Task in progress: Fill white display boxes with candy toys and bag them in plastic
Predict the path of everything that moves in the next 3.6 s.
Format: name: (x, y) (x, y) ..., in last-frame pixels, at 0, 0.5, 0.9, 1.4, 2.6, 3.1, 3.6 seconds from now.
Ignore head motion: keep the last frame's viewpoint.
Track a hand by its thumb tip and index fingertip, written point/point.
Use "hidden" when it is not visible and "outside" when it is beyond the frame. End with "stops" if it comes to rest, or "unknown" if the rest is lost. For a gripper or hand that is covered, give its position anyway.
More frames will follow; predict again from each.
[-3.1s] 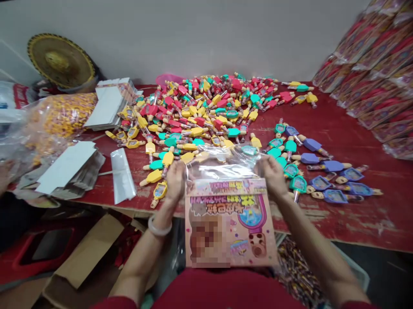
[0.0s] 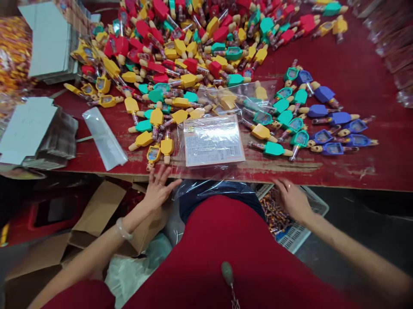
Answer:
pink printed display box: (214, 141) (214, 141) (207, 147) (207, 148) (214, 144) (214, 152) (208, 152)
clear plastic bag: (215, 156) (214, 151) (207, 153) (206, 153) (215, 153) (214, 156) (206, 156)
left hand: (171, 184)/(179, 176) (171, 172)/(178, 175) (173, 157)/(173, 172) (165, 158)/(169, 169) (163, 177)/(176, 181) (182, 170)/(183, 179) (192, 154)/(187, 149)
right hand: (273, 192)/(265, 185) (254, 163)/(246, 164) (252, 163)/(247, 164) (270, 195)/(268, 191) (270, 162)/(266, 166) (244, 163)/(245, 171) (240, 147)/(233, 144)

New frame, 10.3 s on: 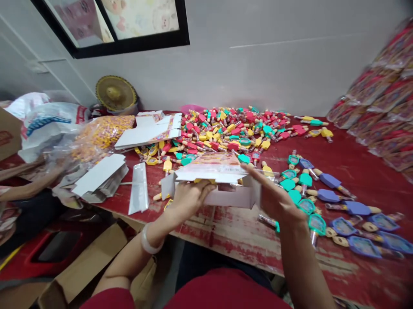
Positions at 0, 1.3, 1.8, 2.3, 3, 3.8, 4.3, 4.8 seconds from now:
white display box with tall lid: (214, 179) (219, 178) (221, 176) (194, 162) (221, 168) (220, 155) stops
brown and white cardboard insert: (100, 173) (100, 173) (100, 173) (100, 173) (100, 173) (93, 175) (182, 199) (215, 213)
left hand: (213, 187)/(211, 188) (204, 183)/(199, 170) (187, 174)/(187, 163) (235, 219)/(235, 205) (215, 218)/(220, 215) (111, 179)/(106, 177) (170, 210)/(166, 206) (215, 214)/(208, 228)

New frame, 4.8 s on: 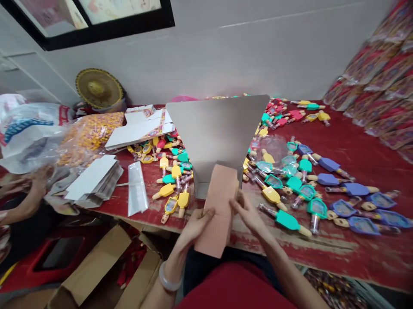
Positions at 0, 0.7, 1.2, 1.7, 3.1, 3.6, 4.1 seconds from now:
white display box with tall lid: (218, 146) (218, 146) (218, 146) (218, 146) hidden (224, 152) (227, 150)
brown and white cardboard insert: (217, 210) (218, 189) (221, 191) (230, 190) hidden (227, 192) (227, 192)
green candy toy: (287, 221) (287, 221) (287, 221) (287, 221) (210, 188) (208, 180) (210, 181)
green candy toy: (317, 208) (317, 208) (317, 208) (317, 208) (317, 208) (317, 208) (301, 206)
left hand: (217, 210)/(211, 224) (206, 198)/(201, 191) (201, 183)/(195, 181) (220, 185)/(220, 178) unknown
right hand: (234, 195)/(233, 187) (243, 188)/(240, 190) (241, 181)/(246, 180) (241, 176)/(240, 175) (215, 190)/(216, 188) (266, 183)/(269, 175) (299, 198)/(301, 199)

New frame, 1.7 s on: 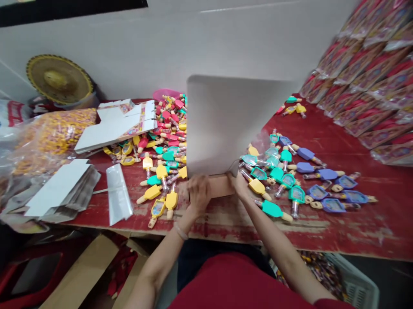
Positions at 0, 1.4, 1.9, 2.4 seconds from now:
white display box with tall lid: (223, 142) hidden (208, 146) (217, 143)
green candy toy: (272, 209) (198, 186) (194, 178) (197, 178)
green candy toy: (297, 194) (297, 194) (297, 194) (283, 194)
right hand: (228, 171)/(227, 169) (202, 187)/(203, 185) (252, 176)/(254, 167) (282, 187)/(283, 188)

